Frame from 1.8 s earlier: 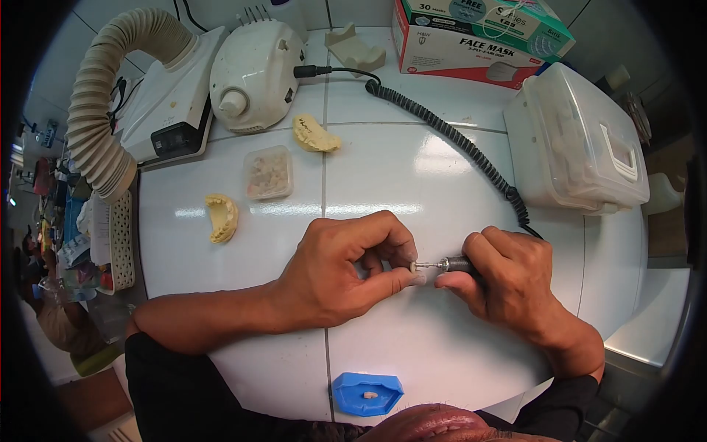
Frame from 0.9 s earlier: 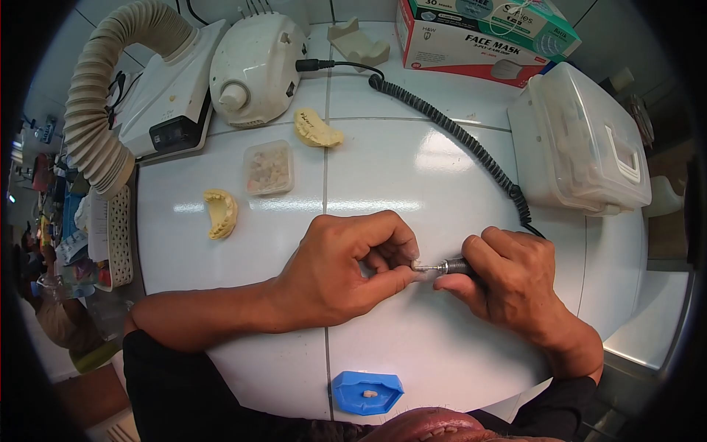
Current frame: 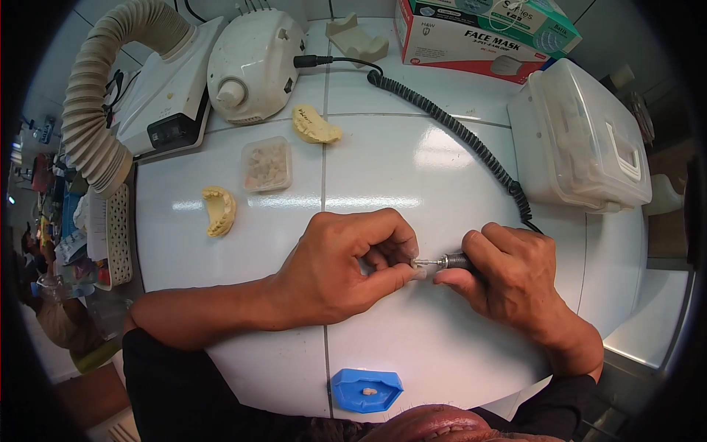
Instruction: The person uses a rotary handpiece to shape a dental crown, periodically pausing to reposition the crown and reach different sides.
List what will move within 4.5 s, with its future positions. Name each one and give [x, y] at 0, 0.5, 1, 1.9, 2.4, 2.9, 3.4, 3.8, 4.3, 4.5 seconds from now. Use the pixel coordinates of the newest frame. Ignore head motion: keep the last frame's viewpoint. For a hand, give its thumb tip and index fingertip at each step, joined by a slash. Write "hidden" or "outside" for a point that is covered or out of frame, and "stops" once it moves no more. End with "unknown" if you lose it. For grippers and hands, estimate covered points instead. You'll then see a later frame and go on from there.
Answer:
small white dental crown: [414, 263] [414, 263] [412, 243] [412, 222] [410, 228] [412, 233] stops
rotary handpiece with coiled cord: [458, 261] [459, 261] [467, 249] [480, 194] [472, 223] [464, 239] [460, 245] stops
left hand: [408, 276]/[404, 257] [408, 276]/[404, 256] [409, 255]/[403, 237] [409, 237]/[412, 215] [404, 240]/[407, 222] [403, 247]/[404, 225] [402, 249]/[403, 230] [402, 252]/[405, 234] [401, 249]/[404, 233] [403, 242]/[405, 230]
right hand: [433, 281]/[479, 265] [433, 281]/[480, 265] [441, 260]/[488, 251] [458, 197]/[493, 210] [445, 234]/[491, 235] [438, 250]/[485, 249] [433, 256]/[485, 255] stops

